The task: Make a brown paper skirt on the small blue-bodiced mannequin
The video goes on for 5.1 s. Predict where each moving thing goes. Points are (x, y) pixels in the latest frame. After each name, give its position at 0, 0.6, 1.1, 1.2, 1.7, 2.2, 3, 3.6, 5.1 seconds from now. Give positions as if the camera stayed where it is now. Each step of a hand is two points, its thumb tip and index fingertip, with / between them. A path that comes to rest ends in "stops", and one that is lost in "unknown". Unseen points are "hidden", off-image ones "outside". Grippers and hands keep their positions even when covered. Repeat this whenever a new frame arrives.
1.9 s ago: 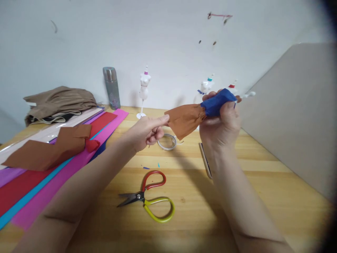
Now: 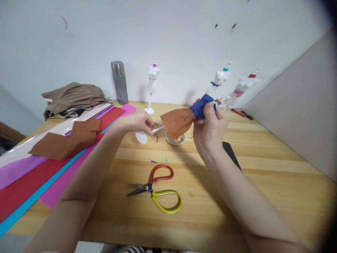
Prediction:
small mannequin with blue bodice and brown paper skirt: (189, 115) (178, 138) (171, 163) (170, 161) (169, 160) (162, 155) (166, 160) stops
left hand: (151, 135)/(152, 133) (139, 139)/(137, 141) (135, 153)/(137, 153) (138, 156)/(143, 151) (151, 155)/(153, 154) (157, 146)/(156, 143) (152, 151)/(159, 148) (154, 151)/(160, 152) (157, 149)/(161, 147)
right hand: (207, 101)/(204, 103) (207, 118)/(195, 127) (175, 157)/(176, 157) (174, 156)/(174, 156) (166, 150)/(166, 151) (156, 157)/(161, 151) (167, 146)/(161, 149) (168, 147)/(167, 151) (168, 153)/(169, 155)

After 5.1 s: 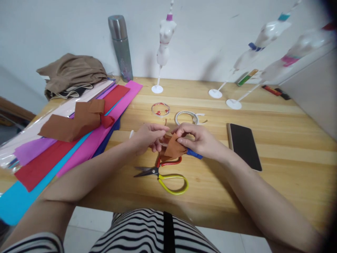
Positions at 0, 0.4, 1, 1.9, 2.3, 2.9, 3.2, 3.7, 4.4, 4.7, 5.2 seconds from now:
small mannequin with blue bodice and brown paper skirt: (176, 147) (174, 150) (176, 145) (174, 135) (173, 133) (173, 133) (168, 130) (169, 134) (169, 136) stops
left hand: (165, 134)/(169, 131) (168, 141)/(173, 136) (165, 136)/(172, 135) (168, 128)/(163, 130) (163, 133)/(160, 132) (165, 137)/(164, 139) (170, 140)/(165, 141) (176, 132)/(162, 140) (173, 136)/(159, 142) (172, 136)/(158, 142) (170, 136)/(159, 143)
right hand: (177, 139)/(179, 141) (177, 144)/(174, 151) (187, 149)/(187, 149) (181, 142)/(183, 137) (179, 141)/(182, 137) (175, 136)/(174, 129) (172, 133)/(168, 138) (176, 136)/(173, 144) (177, 142)/(172, 146) stops

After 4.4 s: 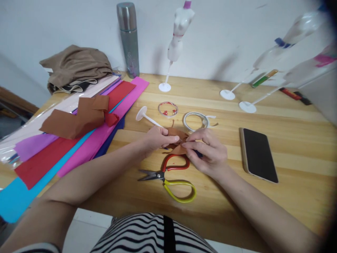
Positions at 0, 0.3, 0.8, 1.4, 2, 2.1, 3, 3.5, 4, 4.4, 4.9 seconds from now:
left hand: (182, 139)/(166, 145) (181, 138)/(166, 145) (178, 138)/(166, 146) (174, 136)/(165, 143) stops
right hand: (186, 145)/(181, 150) (188, 146)/(182, 150) (188, 148)/(182, 151) (190, 148)/(184, 152) (191, 149)/(187, 151) (191, 149)/(187, 151) (192, 150)/(188, 152) (188, 151)/(184, 141) (182, 141)/(173, 139) (185, 142)/(180, 146) (188, 143)/(181, 147)

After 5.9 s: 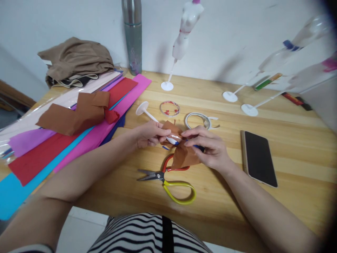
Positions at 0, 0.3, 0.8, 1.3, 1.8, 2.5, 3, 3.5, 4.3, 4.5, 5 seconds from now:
small mannequin with blue bodice and brown paper skirt: (176, 139) (176, 139) (176, 139) (176, 139) (174, 138) (171, 137) (167, 135) (166, 135) (172, 135) (170, 135) (168, 135)
left hand: (173, 132)/(163, 139) (174, 132)/(163, 140) (173, 132)/(164, 139) (173, 132)/(164, 138) (173, 133)/(163, 138) (172, 130)/(166, 135) (171, 129)/(165, 133) stops
right hand: (189, 145)/(183, 147) (185, 141)/(178, 135) (184, 140)/(182, 144) (186, 144)/(182, 147) (182, 140)/(178, 141) (176, 136)/(175, 139) (172, 132)/(174, 137) (172, 131)/(172, 134) (190, 132)/(187, 136) (183, 134)/(179, 139) (176, 138)/(167, 138)

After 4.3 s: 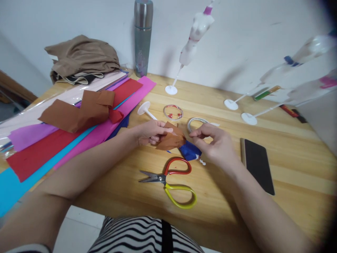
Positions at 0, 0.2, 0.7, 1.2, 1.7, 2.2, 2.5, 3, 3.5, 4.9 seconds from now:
right hand: (194, 137)/(191, 140) (187, 138)/(183, 142) (180, 142)/(171, 141) (179, 143)/(169, 142) (180, 139)/(177, 140) (186, 141)/(182, 140) (185, 142)/(185, 148) (183, 142)/(176, 143) (187, 146)/(182, 151) (185, 139)/(176, 132)

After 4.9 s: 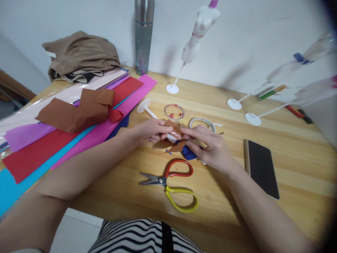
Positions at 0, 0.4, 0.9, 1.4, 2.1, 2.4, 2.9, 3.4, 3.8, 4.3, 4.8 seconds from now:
right hand: (186, 140)/(177, 133) (185, 139)/(186, 144) (183, 143)/(184, 144) (190, 141)/(185, 139) (183, 144)/(180, 132) (182, 143)/(180, 137) (183, 140)/(183, 137) (179, 138)/(179, 144) (178, 137)/(179, 141) (179, 138)/(178, 144) (178, 135)/(177, 141)

